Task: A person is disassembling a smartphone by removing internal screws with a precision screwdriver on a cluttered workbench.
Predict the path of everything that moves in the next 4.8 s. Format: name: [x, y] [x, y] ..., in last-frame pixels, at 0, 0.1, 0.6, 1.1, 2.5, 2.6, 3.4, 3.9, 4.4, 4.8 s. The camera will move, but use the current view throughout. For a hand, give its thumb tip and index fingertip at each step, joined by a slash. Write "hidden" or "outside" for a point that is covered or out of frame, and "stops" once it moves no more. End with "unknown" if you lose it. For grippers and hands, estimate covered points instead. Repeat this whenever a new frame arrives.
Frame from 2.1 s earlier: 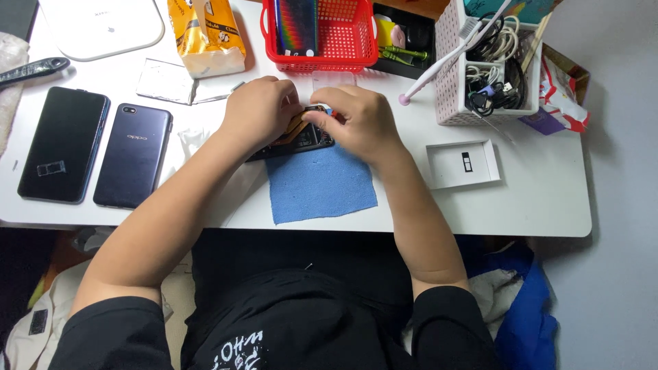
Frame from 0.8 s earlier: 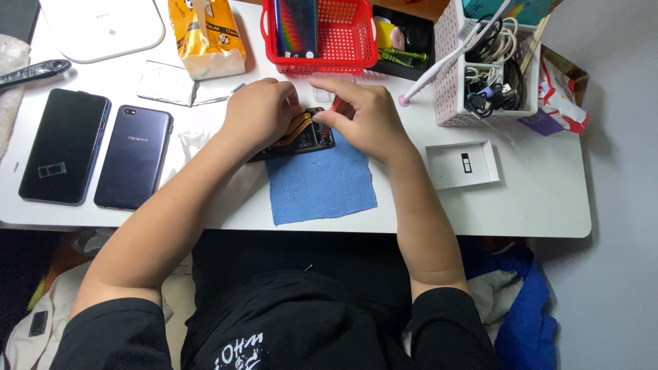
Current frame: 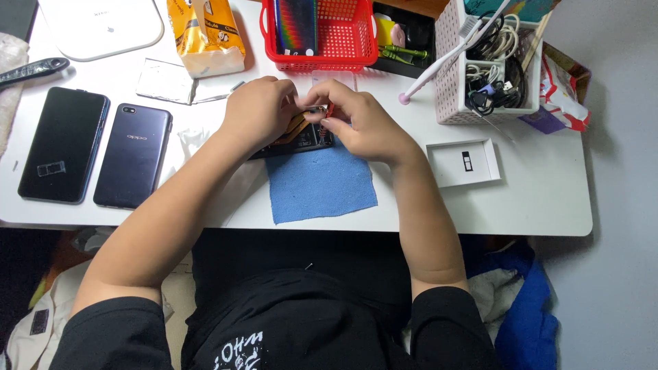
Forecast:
red precision screwdriver: [330, 108] [331, 103] [350, 90] [355, 84] [348, 83] stops
left hand: [291, 109]/[290, 103] [295, 108]/[290, 103] [298, 105]/[290, 106] [305, 105]/[291, 105] [325, 111]/[326, 80] [325, 111]/[326, 81] [321, 100]/[316, 99] [319, 99]/[317, 95] stops
right hand: [319, 118]/[301, 100] [317, 119]/[314, 101] [331, 93]/[337, 84] [341, 76]/[354, 81] [337, 81]/[349, 86] [336, 80]/[350, 86] [328, 85]/[345, 87] [330, 84]/[347, 84] stops

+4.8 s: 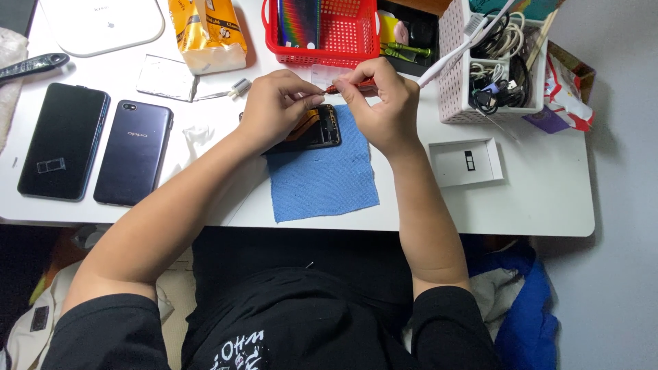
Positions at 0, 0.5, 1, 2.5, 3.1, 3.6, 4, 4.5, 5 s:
red precision screwdriver: [353, 86] [351, 86] [349, 79] [340, 92] stops
left hand: [323, 98]/[322, 92] [322, 99]/[323, 93] [324, 106]/[324, 95] [292, 107]/[285, 106] stops
right hand: [336, 81]/[354, 82] [334, 83]/[349, 80] [333, 81]/[353, 32] [331, 90]/[329, 58] [316, 96]/[324, 62] [319, 92]/[322, 62] [320, 90]/[328, 64] [335, 97]/[335, 89] [333, 101]/[327, 88]

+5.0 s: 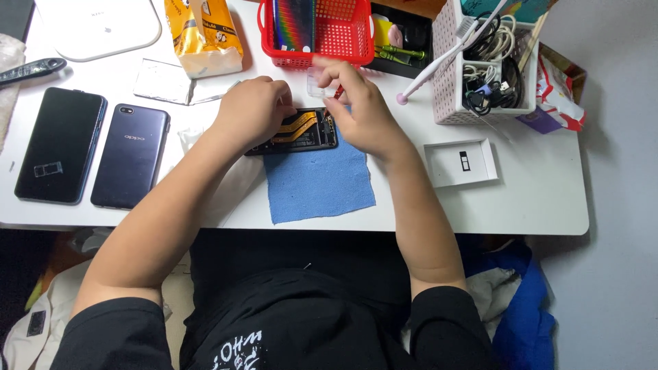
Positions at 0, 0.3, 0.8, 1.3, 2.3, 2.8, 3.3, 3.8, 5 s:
black smartphone body: [291, 132] [291, 131] [289, 132] [292, 132] [304, 134] [304, 134] [304, 134] [296, 139] [299, 129]
iridescent phone back cover: [293, 20] [293, 20] [293, 20] [293, 20] [293, 20] [298, 7] [319, 28] [295, 135] [298, 124]
red precision screwdriver: [337, 95] [340, 96] [348, 114] [380, 69] [372, 73] stops
left hand: [292, 109]/[284, 107] [292, 107]/[285, 105] [286, 112]/[285, 106] [292, 108]/[287, 107] [318, 96]/[311, 100] [320, 8]/outside outside [297, 170]/[295, 126] [265, 145]/[280, 121]
right hand: [329, 102]/[322, 90] [318, 96]/[339, 86] [354, 113]/[352, 112] [368, 74]/[374, 74] [374, 50]/[409, 24] [383, 57]/[389, 41] [309, 89]/[364, 20] [304, 170]/[315, 111] [331, 131]/[319, 124]

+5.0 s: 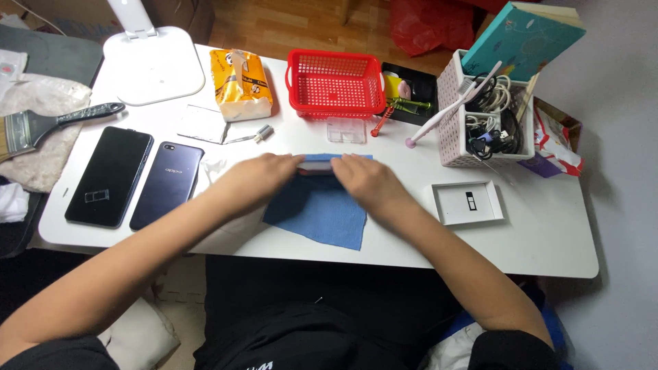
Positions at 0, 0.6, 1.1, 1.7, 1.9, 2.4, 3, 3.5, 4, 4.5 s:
black smartphone body: [317, 166] [327, 188] [326, 181] [335, 192] [336, 192] [329, 192] stops
iridescent phone back cover: [317, 162] [327, 184] [326, 174] hidden hidden hidden hidden hidden hidden hidden
small black SIM tray: [471, 200] [471, 200] [471, 200] [471, 200] [466, 196] [373, 187] [308, 186] stops
left hand: [285, 179]/[299, 159] [304, 191]/[306, 177] [296, 180]/[294, 172] [312, 196]/[309, 189] [311, 197]/[309, 189] [309, 198]/[305, 190] stops
right hand: [344, 169]/[334, 163] [353, 181]/[343, 174] [361, 181]/[360, 176] [473, 200]/[485, 198] [468, 200]/[475, 202] [378, 182]/[373, 179] [320, 178]/[311, 183] [319, 181]/[308, 186] [314, 180]/[306, 185] [319, 177]/[309, 183]

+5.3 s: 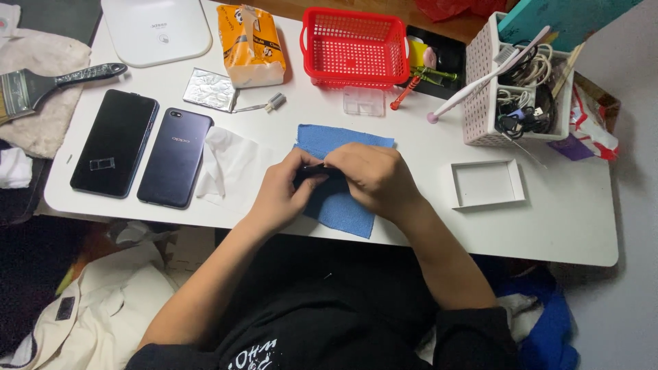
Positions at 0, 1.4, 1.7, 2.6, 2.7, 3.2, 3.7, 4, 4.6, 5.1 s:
black smartphone body: [343, 172] [349, 169] [349, 171] [353, 175] [349, 175] [351, 190] [347, 173] [345, 169] stops
right hand: [333, 157]/[322, 164] [320, 158]/[316, 169] [319, 161]/[316, 171] [454, 177]/[448, 163] [421, 177]/[423, 159] [389, 188]/[388, 181] [376, 171]/[378, 163] [373, 159]/[355, 150] [317, 157]/[307, 163] [313, 173]/[315, 172]

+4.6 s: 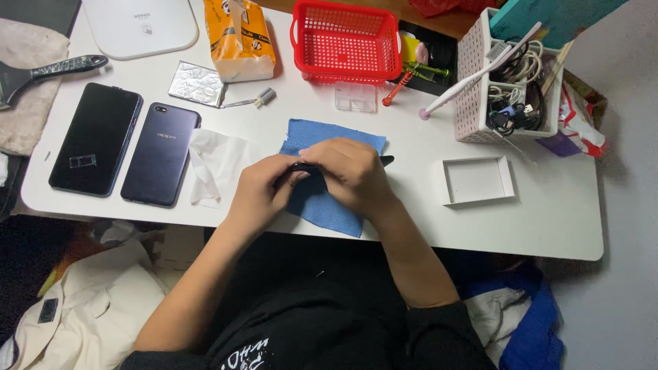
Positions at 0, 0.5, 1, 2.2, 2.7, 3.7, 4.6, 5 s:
black smartphone body: [337, 166] [337, 164] [339, 172] [269, 202] [311, 181] [293, 176] [289, 193] [249, 190]
iridescent phone back cover: hidden hidden hidden [269, 202] [313, 180] [295, 174] [290, 191] [249, 188]
white tissue sheet: [224, 171] [224, 171] [224, 171] [224, 171] [221, 178] [229, 208] [229, 184] [238, 181]
left hand: [304, 170]/[306, 166] [303, 170]/[305, 165] [299, 173]/[306, 164] [209, 161]/[290, 150] [255, 198]/[246, 171] [232, 219]/[223, 222] [252, 213]/[253, 187] [257, 240]/[254, 224]
right hand: [309, 153]/[298, 160] [305, 170]/[306, 169] [363, 174]/[372, 170] [246, 264]/[255, 218] [328, 201]/[312, 184] [303, 195]/[303, 184] [303, 223]/[287, 213] [241, 217]/[226, 207]

